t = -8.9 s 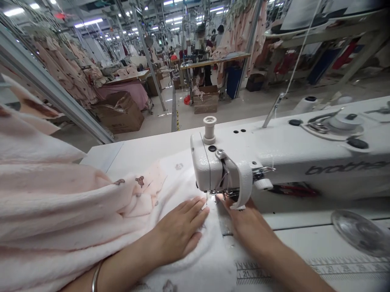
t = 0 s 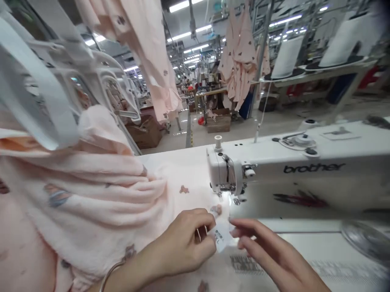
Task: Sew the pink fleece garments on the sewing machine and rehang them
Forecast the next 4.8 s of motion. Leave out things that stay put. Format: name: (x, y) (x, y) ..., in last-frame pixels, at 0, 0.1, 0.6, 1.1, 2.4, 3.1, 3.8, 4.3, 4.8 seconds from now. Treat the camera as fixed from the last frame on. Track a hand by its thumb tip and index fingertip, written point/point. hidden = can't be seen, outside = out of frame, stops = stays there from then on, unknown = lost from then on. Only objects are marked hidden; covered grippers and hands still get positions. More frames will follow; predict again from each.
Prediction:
pink fleece garment on clip hanger: (104, 203) (104, 203) (104, 203) (129, 201) (154, 201) (153, 199) (155, 196) (154, 196) (146, 198)
small white label: (221, 236) (220, 245) (223, 245) hidden (225, 230) (226, 229) (227, 230) (228, 229) (223, 211)
left hand: (209, 242)/(207, 248) (211, 245)/(206, 251) (220, 231)/(212, 236) (207, 205)/(207, 209) (227, 217)/(222, 220) (222, 256)/(229, 227) (220, 254)/(231, 227) (220, 254)/(231, 228) (213, 234)/(222, 212)
right hand: (244, 245)/(234, 232) (227, 236)/(229, 246) (224, 226)/(227, 243) (238, 263)/(233, 259) (238, 241)/(233, 226) (237, 240)/(233, 226) (239, 240)/(233, 225) (245, 219)/(237, 213) (243, 210)/(228, 201)

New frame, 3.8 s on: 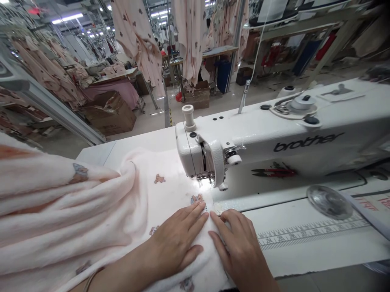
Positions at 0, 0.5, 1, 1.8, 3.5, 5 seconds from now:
pink fleece garment on clip hanger: (104, 207) (104, 205) (94, 206) (98, 201) hidden hidden
small white label: (207, 207) (208, 206) (203, 190) (201, 188) (184, 203) hidden
left hand: (199, 246)/(209, 215) (199, 245)/(210, 216) (191, 226)/(200, 199) (191, 220)/(199, 195) unknown
right hand: (218, 229)/(212, 214) (225, 206)/(216, 200) (222, 194)/(207, 186) (219, 206)/(202, 191) unknown

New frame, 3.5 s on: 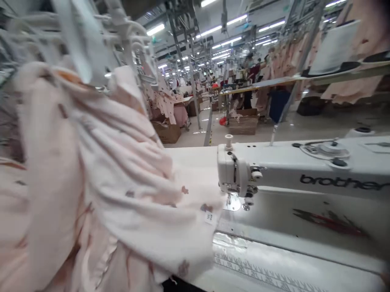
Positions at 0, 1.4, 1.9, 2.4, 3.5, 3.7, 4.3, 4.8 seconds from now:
pink fleece garment on clip hanger: hidden hidden (166, 209) (146, 204) (144, 185) (142, 185) (130, 187) (144, 182)

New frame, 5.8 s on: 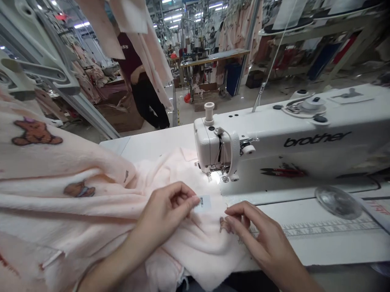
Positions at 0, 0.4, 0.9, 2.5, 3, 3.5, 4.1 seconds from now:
pink fleece garment on clip hanger: (97, 199) (109, 202) (124, 204) (118, 200) (122, 198) (121, 193) (125, 190)
small white label: (203, 203) (201, 183) (216, 198) (215, 198) (215, 199) (209, 183) (209, 180)
left hand: (202, 197)/(197, 203) (198, 182)/(197, 185) (212, 194)/(209, 199) (211, 225)/(217, 205) (210, 223)/(217, 205) (200, 204)/(209, 189) (199, 199)/(209, 185)
right hand: (229, 218)/(227, 222) (227, 231)/(215, 226) (231, 215)/(222, 204) (232, 214)/(221, 204) (234, 212)/(222, 203) (227, 177)/(216, 173) (227, 194)/(212, 183)

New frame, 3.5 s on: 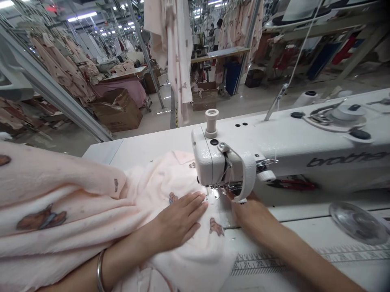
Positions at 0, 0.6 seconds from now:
right hand: (230, 192)/(217, 186) (230, 212)/(212, 198)

